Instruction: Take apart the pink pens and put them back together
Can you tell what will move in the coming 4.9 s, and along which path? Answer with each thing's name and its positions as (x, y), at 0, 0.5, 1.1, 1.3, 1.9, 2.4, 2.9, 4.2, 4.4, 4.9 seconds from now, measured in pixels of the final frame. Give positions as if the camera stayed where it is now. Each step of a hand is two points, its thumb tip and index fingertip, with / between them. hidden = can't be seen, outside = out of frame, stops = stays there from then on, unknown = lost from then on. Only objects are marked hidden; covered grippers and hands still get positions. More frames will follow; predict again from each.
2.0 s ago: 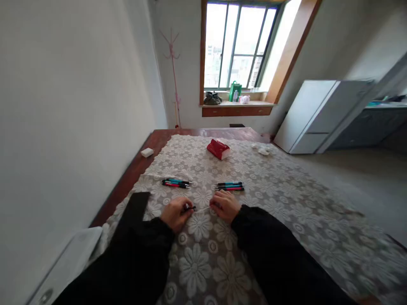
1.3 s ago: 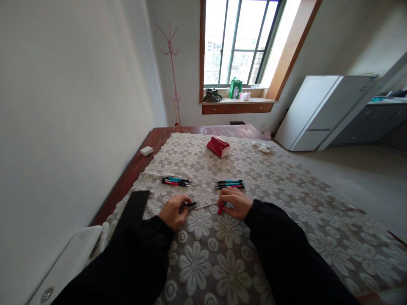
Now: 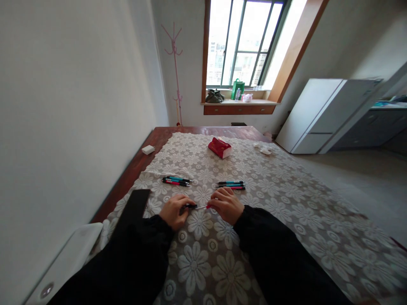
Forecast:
right hand: (209, 206)/(208, 206) (209, 209)/(208, 209) (216, 214)/(210, 201) (216, 214)/(209, 204) (215, 214)/(209, 206) (221, 213)/(217, 206) (221, 212)/(221, 209) (223, 209)/(223, 208) stops

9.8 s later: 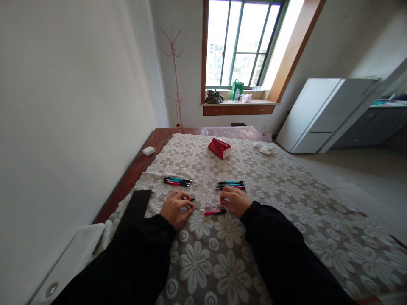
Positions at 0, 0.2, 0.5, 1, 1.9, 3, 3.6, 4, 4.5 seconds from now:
left hand: (193, 208)/(194, 208) (193, 208)/(194, 209) (193, 208)/(194, 208) (193, 208)/(194, 208) (195, 213)/(201, 213) (187, 202)/(191, 201) stops

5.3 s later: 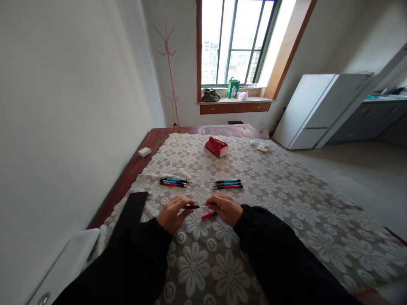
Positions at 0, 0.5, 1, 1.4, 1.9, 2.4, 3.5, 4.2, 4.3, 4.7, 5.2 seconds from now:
black pen grip section: (193, 207) (189, 201) (186, 199) (186, 200) (186, 203) (186, 205) (188, 205) stops
left hand: (191, 210)/(194, 205) (187, 204)/(193, 201) (185, 202)/(190, 198) (185, 204)/(190, 200) (185, 207)/(190, 202) (186, 208)/(190, 204) (188, 209)/(194, 205) stops
right hand: (210, 205)/(207, 208) (207, 207)/(209, 198) (199, 233)/(191, 214) (208, 207)/(205, 208) (210, 207)/(207, 206) (213, 199)/(209, 199) (209, 203)/(209, 203) (209, 205)/(208, 205) stops

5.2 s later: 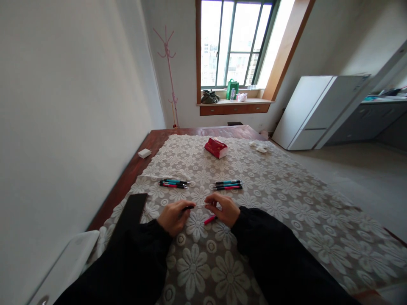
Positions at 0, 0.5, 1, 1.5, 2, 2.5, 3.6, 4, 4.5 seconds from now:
pink pen barrel: (210, 220) (210, 220) (210, 220) (210, 220) (211, 218) (217, 201) (215, 202) (211, 204) (205, 209)
right hand: (206, 206)/(206, 204) (206, 206)/(207, 205) (205, 207)/(206, 205) (206, 207)/(205, 204) (211, 222)/(209, 209) (220, 205)/(217, 203) (217, 205)/(216, 203) (214, 206)/(212, 205) (208, 212)/(206, 209)

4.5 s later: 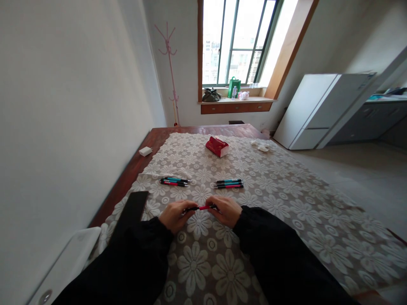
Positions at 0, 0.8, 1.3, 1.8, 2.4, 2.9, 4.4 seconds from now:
left hand: (193, 211)/(197, 207) (193, 213)/(198, 208) (193, 212)/(198, 207) (194, 213)/(197, 207) (191, 207)/(191, 202) (189, 203)/(190, 208) (192, 208)/(191, 217)

